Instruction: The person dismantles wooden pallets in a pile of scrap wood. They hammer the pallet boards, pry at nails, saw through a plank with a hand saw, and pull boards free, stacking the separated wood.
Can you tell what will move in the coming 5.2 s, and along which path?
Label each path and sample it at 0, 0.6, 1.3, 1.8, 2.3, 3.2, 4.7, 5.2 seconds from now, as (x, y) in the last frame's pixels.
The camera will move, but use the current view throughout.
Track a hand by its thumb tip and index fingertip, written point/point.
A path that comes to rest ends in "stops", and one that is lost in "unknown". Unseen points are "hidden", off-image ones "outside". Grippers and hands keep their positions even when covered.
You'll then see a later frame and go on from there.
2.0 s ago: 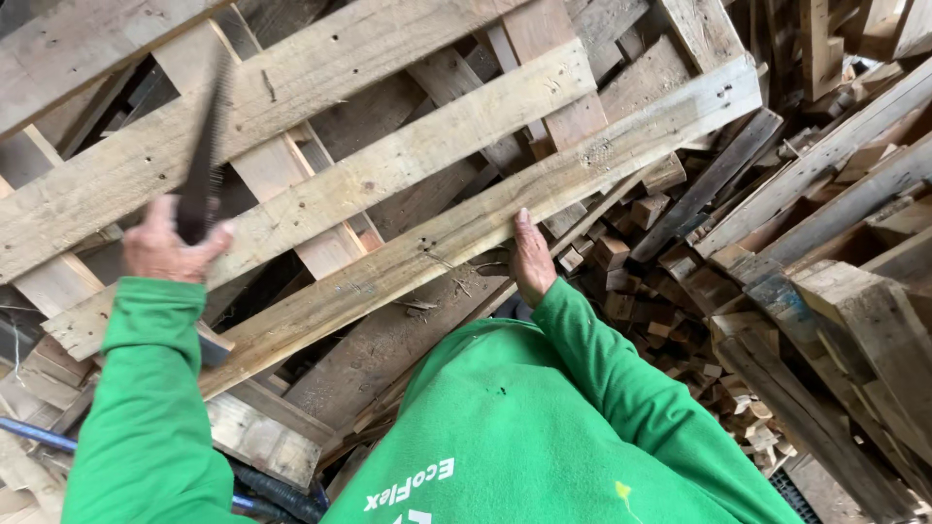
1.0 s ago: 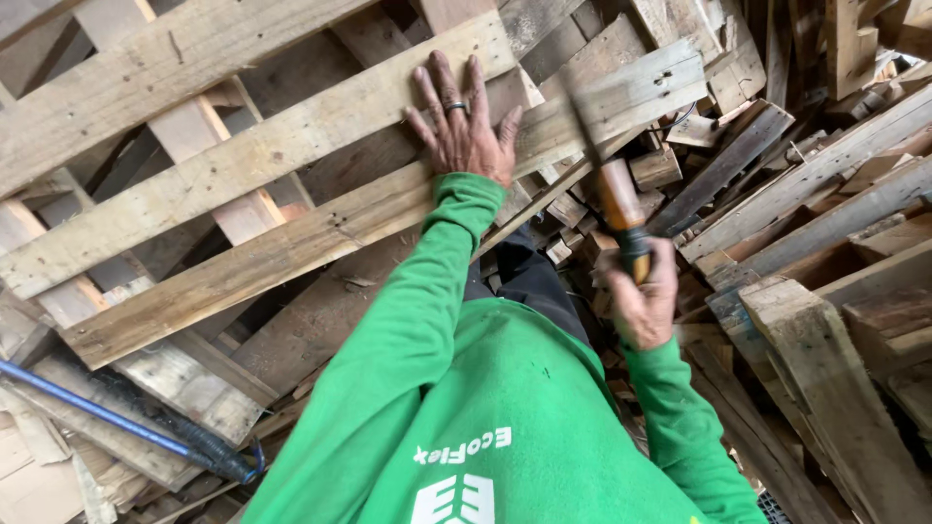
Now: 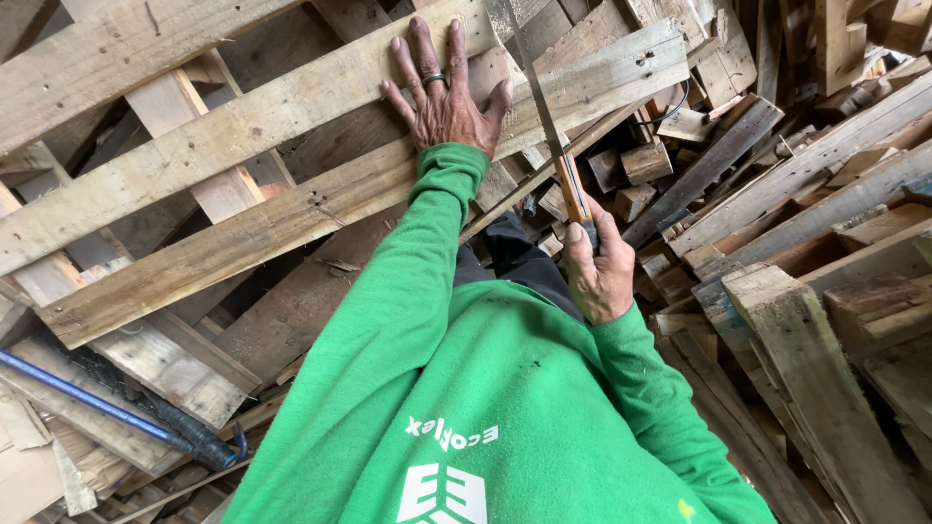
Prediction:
hand saw with orange and black handle: (556, 148) (555, 193) (561, 202) (563, 208) (554, 209) (512, 126) (513, 113) (507, 114)
left hand: (512, 77)/(453, 15) (504, 85)/(455, 19) (509, 82)/(452, 16) (505, 87)/(453, 22) (496, 86)/(450, 22) (486, 88)/(440, 27) (483, 76)/(442, 21) (476, 83)/(438, 25)
right hand: (570, 228)/(579, 193) (575, 265)/(579, 229) (571, 264)/(583, 228) (582, 285)/(590, 245) (572, 284)/(582, 248) (527, 202)/(538, 173) (527, 189)/(536, 166) (522, 208)/(533, 177)

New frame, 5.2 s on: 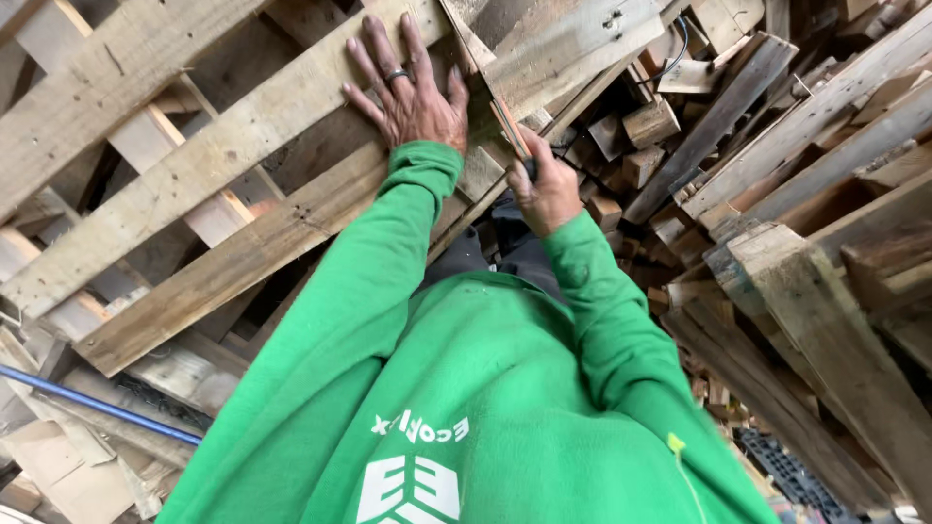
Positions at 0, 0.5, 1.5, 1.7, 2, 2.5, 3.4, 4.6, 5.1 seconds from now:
hand saw with orange and black handle: (491, 90) (500, 98) (504, 102) (540, 168) (502, 98) (514, 117) (566, 248) (539, 177) (562, 229)
left hand: (454, 62)/(403, 7) (459, 67)/(405, 9) (470, 74)/(416, 17) (469, 74)/(419, 24) (469, 77)/(414, 20) (467, 73)/(416, 22) (452, 76)/(405, 27) (462, 79)/(417, 30) (455, 78)/(407, 24)
right hand: (519, 186)/(527, 152) (527, 179)/(531, 149) (524, 172)/(538, 157) (564, 250)/(570, 215) (526, 170)/(535, 154) (538, 191)/(542, 171) (584, 315)/(591, 267) (558, 241)/(562, 216) (581, 285)/(582, 250)

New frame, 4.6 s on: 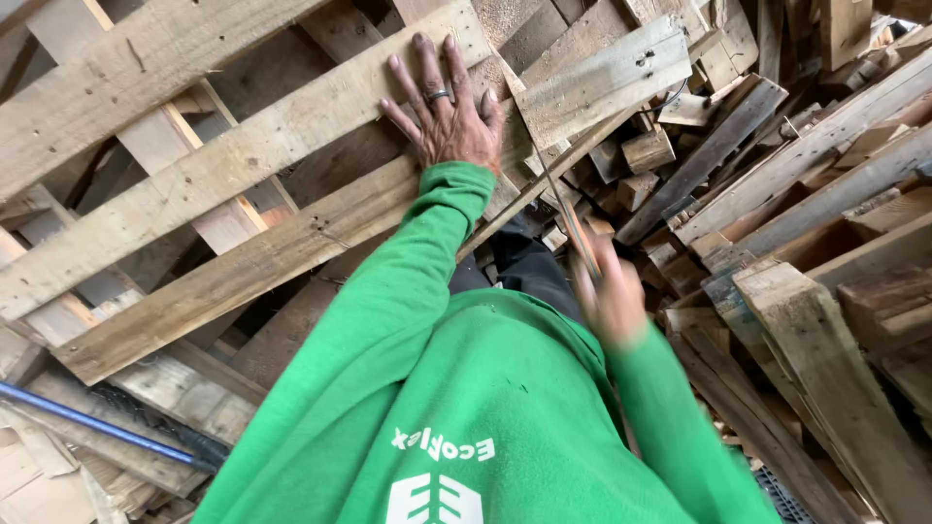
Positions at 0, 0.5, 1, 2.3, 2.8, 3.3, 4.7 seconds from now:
hand saw with orange and black handle: (561, 204) (579, 255) (601, 308) (593, 222) (593, 312) (526, 156) (590, 294)
left hand: (487, 102)/(447, 52) (482, 101)/(440, 46) (479, 106)/(437, 50) (465, 100)/(426, 48) (494, 59)/(469, 16) (609, 106)/(585, 49) (605, 104)/(583, 54)
right hand: (577, 267)/(581, 243) (595, 311)/(599, 277) (607, 349)/(619, 307) (603, 277)/(608, 270) (604, 389)/(628, 347) (539, 210)/(548, 170) (597, 344)/(608, 294)

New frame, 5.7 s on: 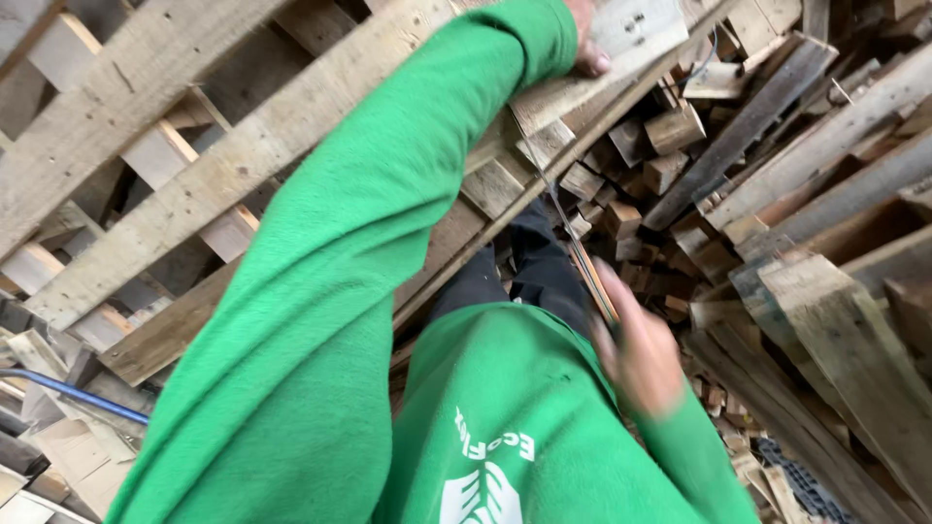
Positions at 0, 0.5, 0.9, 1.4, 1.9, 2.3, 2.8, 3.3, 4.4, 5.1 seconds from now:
hand saw with orange and black handle: (572, 240) (571, 254) (530, 168) (729, 209) (772, 172) (565, 6) (170, 231) (155, 409) (171, 403) (190, 387)
short pale plank end: (609, 51) (576, 60) (569, 146) (562, 235) hidden hidden hidden hidden hidden hidden
left hand: (620, 83)/(598, 27) (588, 75)/(577, 29) unknown
right hand: (593, 325)/(604, 271) (593, 310)/(601, 268) (556, 228)/(565, 187) (699, 286)/(721, 267) (740, 254)/(729, 245) (617, 142)/(610, 94) (303, 227)/(267, 212) (323, 145)/(297, 125) (317, 152)/(301, 133) (328, 138)/(317, 125)

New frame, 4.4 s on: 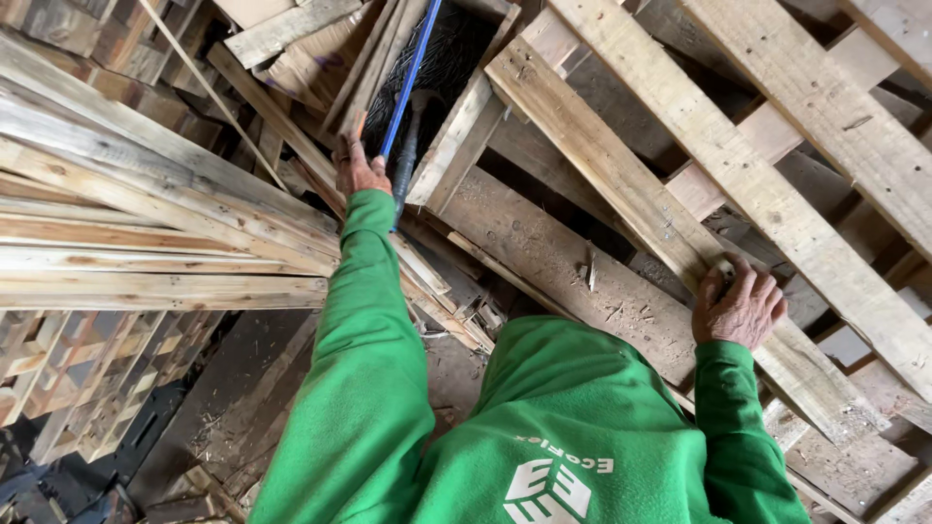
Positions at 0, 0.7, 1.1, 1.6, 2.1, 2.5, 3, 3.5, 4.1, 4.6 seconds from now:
hand saw with orange and black handle: (371, 90) (374, 96) (370, 106) (370, 94) (357, 115) stops
slatted wooden pallet: (808, 95) (808, 95) (808, 95) (808, 95) (798, 151) (788, 146) outside outside outside outside
left hand: (383, 150)/(349, 111) (356, 142)/(348, 130) (347, 134)/(337, 125) (373, 111)/(340, 73) (612, 211)/(657, 181) (608, 204)/(645, 189) unknown
right hand: (714, 274)/(730, 260) (725, 282)/(736, 272) (731, 280)/(741, 273) (730, 284)/(739, 277) (722, 343)/(699, 343) (783, 350)/(758, 351) outside outside outside outside

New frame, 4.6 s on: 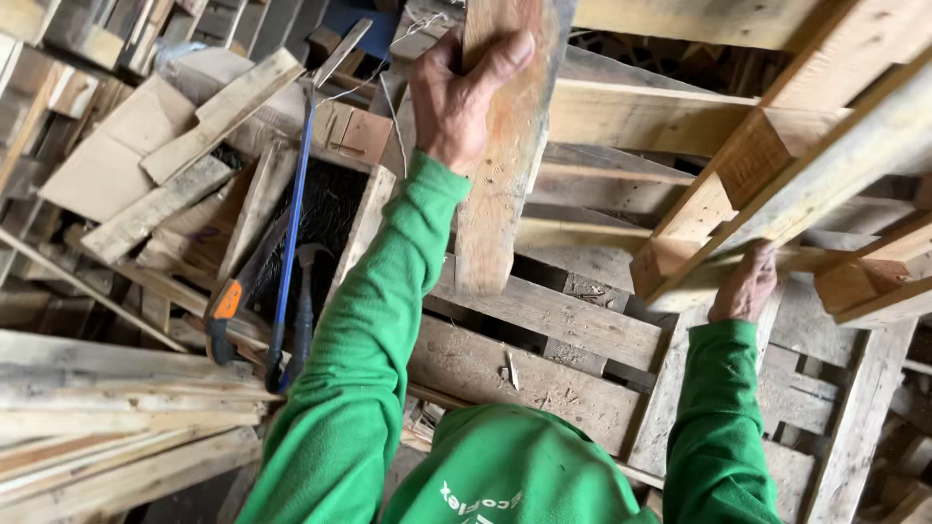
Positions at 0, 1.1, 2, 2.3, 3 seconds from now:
slatted wooden pallet: (699, 160) (606, 237) (610, 299) (614, 299) (533, 286)
left hand: (507, 60)/(504, 54) (425, 289)/(389, 287) (410, 303)/(391, 289) (418, 301)/(406, 296) (334, 347)/(290, 342)
right hand: (790, 231)/(789, 221) (656, 282)/(661, 296) (631, 361)/(621, 360) (635, 363)/(634, 357) (396, 373)/(392, 364)

